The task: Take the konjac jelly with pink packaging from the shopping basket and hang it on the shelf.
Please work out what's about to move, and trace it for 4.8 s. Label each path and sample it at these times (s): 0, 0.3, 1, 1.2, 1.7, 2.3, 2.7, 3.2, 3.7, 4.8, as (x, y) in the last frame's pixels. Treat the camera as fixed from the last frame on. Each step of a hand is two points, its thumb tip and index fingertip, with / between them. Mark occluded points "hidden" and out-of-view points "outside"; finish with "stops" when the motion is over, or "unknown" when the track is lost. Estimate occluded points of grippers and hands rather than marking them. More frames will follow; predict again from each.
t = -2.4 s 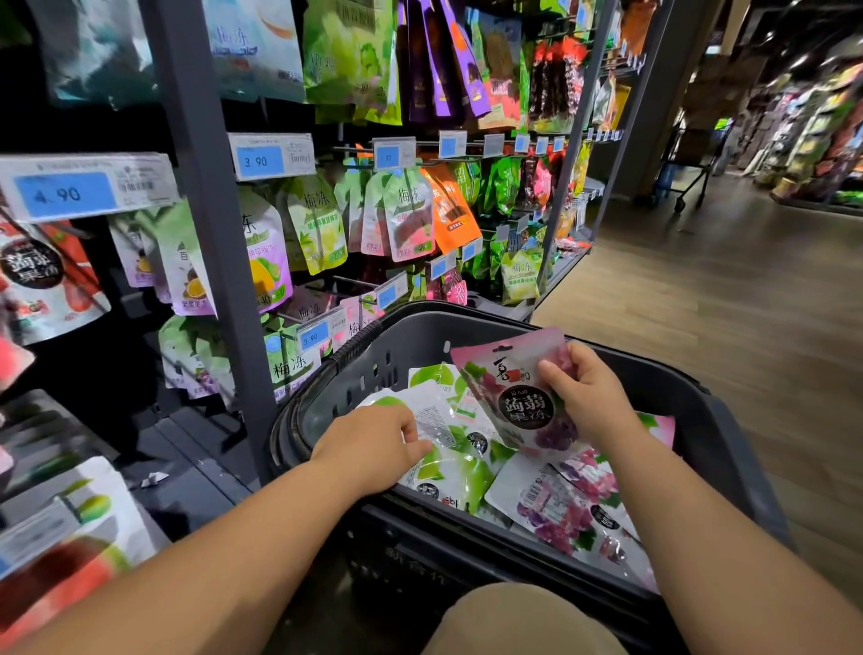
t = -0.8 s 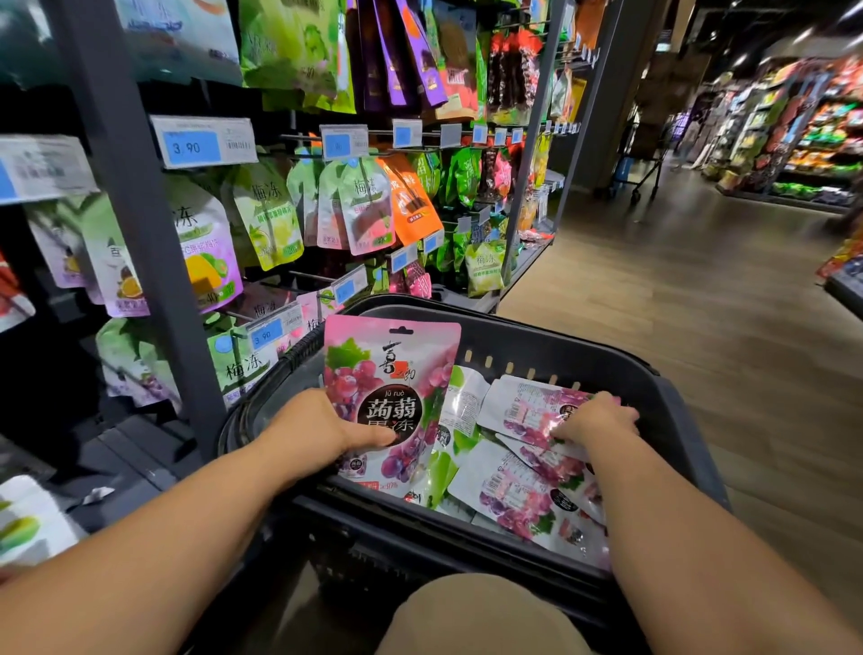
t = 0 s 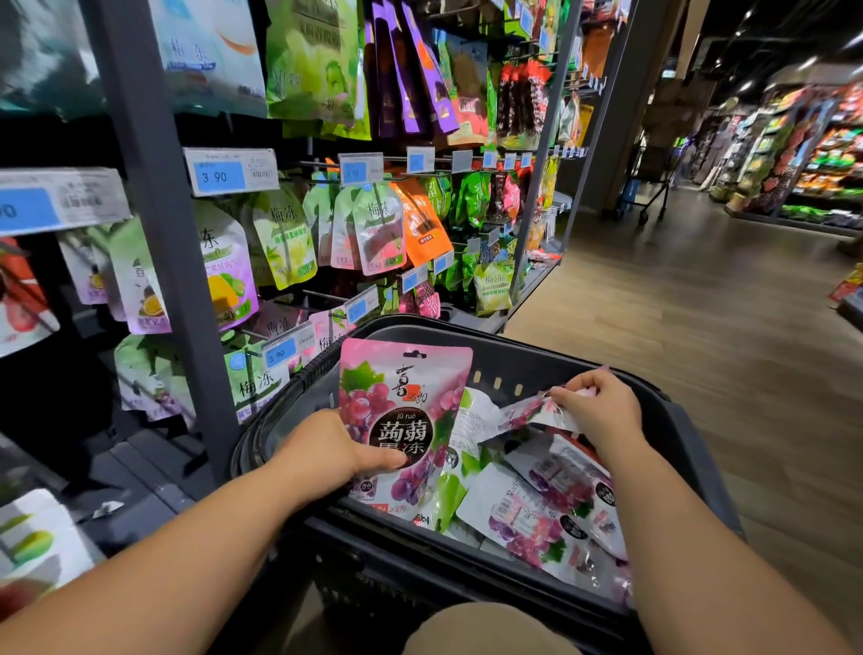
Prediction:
pink grape konjac jelly pouch: (401, 425) (401, 425) (393, 417) (394, 417) (395, 417) (399, 388) (372, 333) (166, 200) outside hidden
pink grape konjac jelly pouch: (529, 416) (516, 425) (502, 433) (501, 433) (507, 426) (445, 463) (429, 416) (306, 274) outside hidden
left hand: (414, 461)/(376, 456) (414, 462)/(375, 457) (402, 440)/(350, 453) (405, 442)/(356, 457) (404, 444)/(352, 456) (418, 443)/(374, 449) (388, 370)/(362, 388) (238, 205)/(196, 267) outside unknown
right hand: (552, 389)/(565, 392) (531, 378)/(535, 379) (496, 381)/(499, 387) (492, 385)/(504, 382) (501, 374)/(516, 379) (423, 400)/(433, 395) (436, 363)/(470, 308) (311, 359)/(349, 303) outside/(102, 131) unknown

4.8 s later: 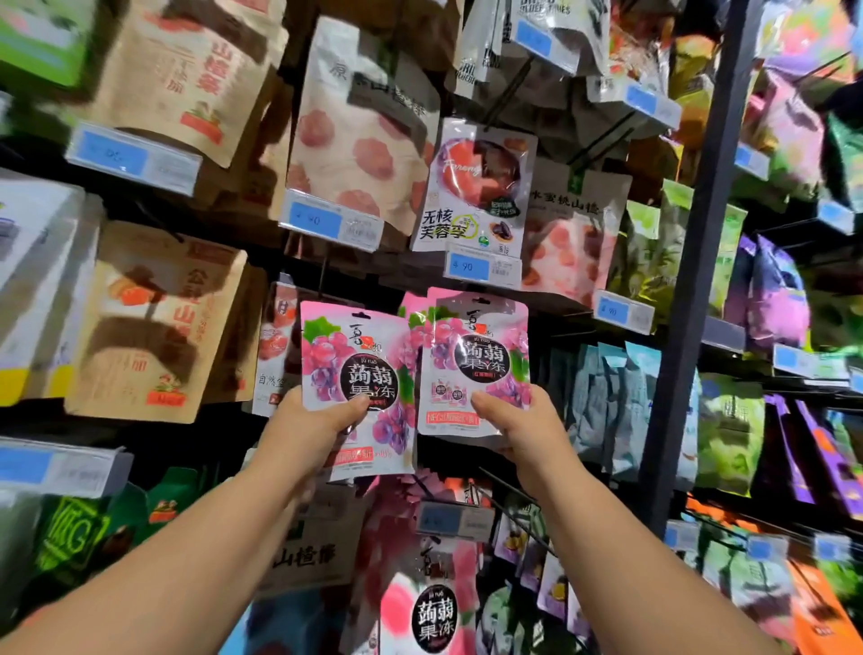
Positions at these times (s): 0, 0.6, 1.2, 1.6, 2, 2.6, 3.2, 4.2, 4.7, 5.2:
pink grape konjac jelly pouch: (360, 389) (331, 378) (415, 365) (461, 365) (468, 371) (450, 365) (441, 363) (475, 385) hidden hidden
pink grape konjac jelly pouch: (475, 365) (456, 365) (492, 348) hidden hidden hidden hidden hidden hidden hidden
left hand: (369, 398)/(361, 392) (355, 379)/(318, 367) (413, 383)/(415, 374) (471, 376)/(449, 366) (476, 370)/(427, 348) (458, 375)/(439, 339) (446, 384)/(428, 344) outside outside outside
right hand: (470, 401)/(473, 395) (455, 376)/(459, 390) (448, 393)/(449, 384) (469, 416)/(488, 379) (474, 404)/(510, 358) (452, 399)/(477, 358) (446, 401)/(475, 367) outside outside outside

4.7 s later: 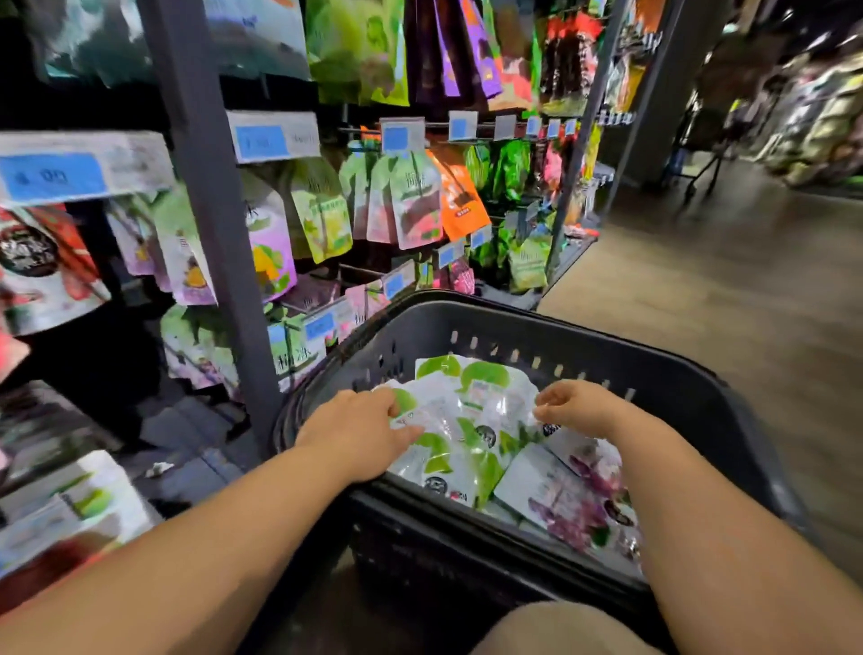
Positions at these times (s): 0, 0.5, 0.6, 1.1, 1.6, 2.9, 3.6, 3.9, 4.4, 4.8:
pink grape konjac jelly pouch: (591, 459) (608, 481) (609, 481) (599, 477) (575, 478) (491, 393) (486, 402) (490, 412) (490, 415) (489, 382)
left hand: (423, 420)/(394, 411) (423, 422)/(396, 420) (423, 422)/(396, 421) (425, 422)/(396, 423) (426, 421)/(397, 422) (427, 416)/(396, 428) (428, 414)/(398, 425) (429, 415)/(397, 429) (431, 415)/(397, 431) (439, 420)/(403, 436)
right hand: (531, 416)/(536, 410) (560, 460)/(598, 419) (561, 459)/(607, 417) (539, 458)/(594, 422) (537, 431)/(586, 399) (525, 396)/(531, 387) (520, 377)/(567, 388) (517, 384)/(548, 372) (516, 392)/(513, 382) (532, 356)/(541, 368)

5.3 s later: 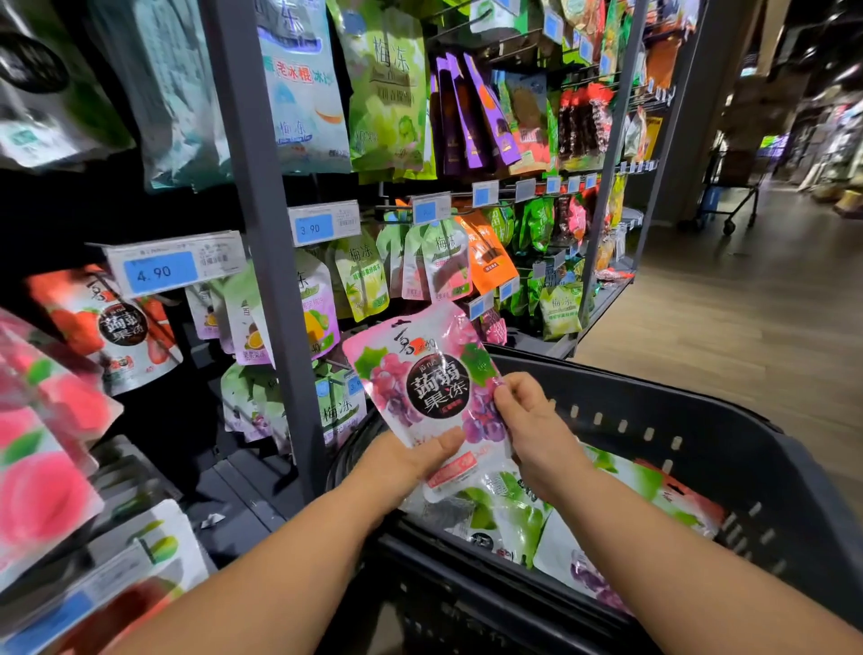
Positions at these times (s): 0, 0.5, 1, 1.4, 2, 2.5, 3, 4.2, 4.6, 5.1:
pink grape konjac jelly pouch: (431, 392) (453, 414) (456, 418) (456, 418) (456, 419) (459, 420) (456, 418) (384, 373) (335, 342) (55, 258)
pink grape konjac jelly pouch: (583, 567) (583, 567) (626, 576) (619, 567) (623, 521) (575, 468) (541, 466) (534, 370) (423, 318) (149, 203)
left hand: (468, 432)/(461, 425) (482, 457)/(435, 453) (485, 465)/(435, 468) (484, 467)/(438, 464) (483, 467)/(435, 472) (482, 467)/(423, 484) (473, 463)/(412, 482) (440, 402)/(406, 427) (395, 370)/(380, 402) (178, 299)/(129, 365)
right hand: (492, 388)/(489, 400) (571, 496)/(586, 491) (583, 541)/(629, 530) (574, 520)/(609, 526) (586, 454)/(598, 459) (593, 415)/(607, 425) (557, 429)/(556, 431) (566, 360)/(576, 379) (484, 307)/(494, 334) (275, 258)/(295, 237)

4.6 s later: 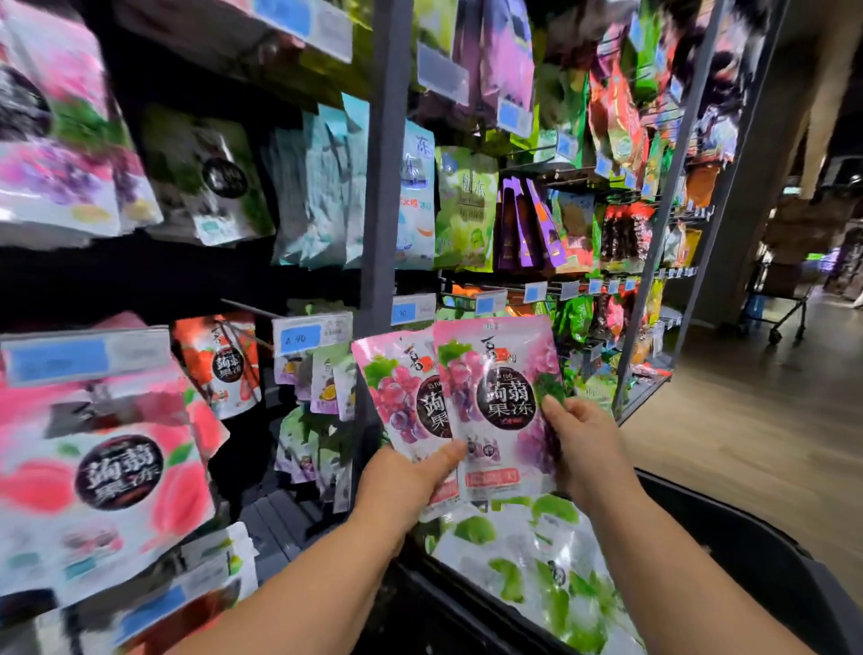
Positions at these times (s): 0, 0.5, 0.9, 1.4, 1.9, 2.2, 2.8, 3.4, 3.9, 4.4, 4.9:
pink grape konjac jelly pouch: (415, 408) (267, 334) (37, 236) outside outside outside outside outside outside outside outside
pink grape konjac jelly pouch: (502, 405) (389, 329) (239, 243) (10, 100) outside outside outside hidden hidden hidden hidden
left hand: (462, 439)/(442, 463) (340, 369)/(301, 410) (170, 284)/(174, 326) outside outside outside outside outside outside (2, 121)/outside (14, 148)/outside
right hand: (536, 397)/(542, 420) (403, 349)/(415, 334) (241, 314)/(308, 264) (8, 188)/(107, 161) outside/(43, 130) outside/(44, 156) outside (28, 147)/(72, 116) (15, 131)/(96, 115) (54, 134)/(116, 77) (58, 146)/(103, 98)

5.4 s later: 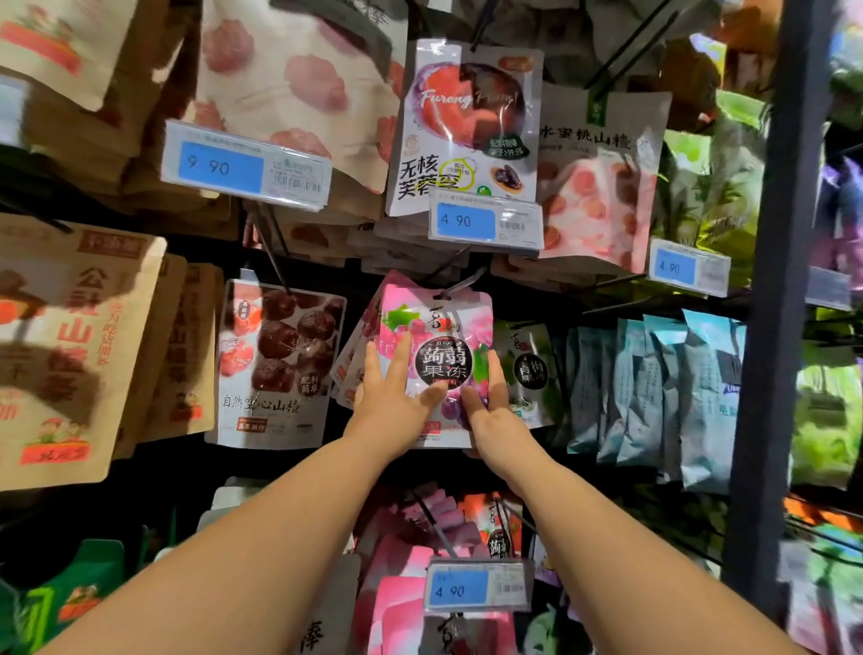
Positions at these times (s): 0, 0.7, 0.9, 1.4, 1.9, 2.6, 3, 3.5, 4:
left hand: (451, 381)/(408, 329) (516, 440)/(484, 396) (671, 566)/(627, 521) outside outside outside outside outside outside
right hand: (464, 387)/(487, 350) (552, 434)/(557, 394) (667, 529)/(650, 486) outside outside unknown

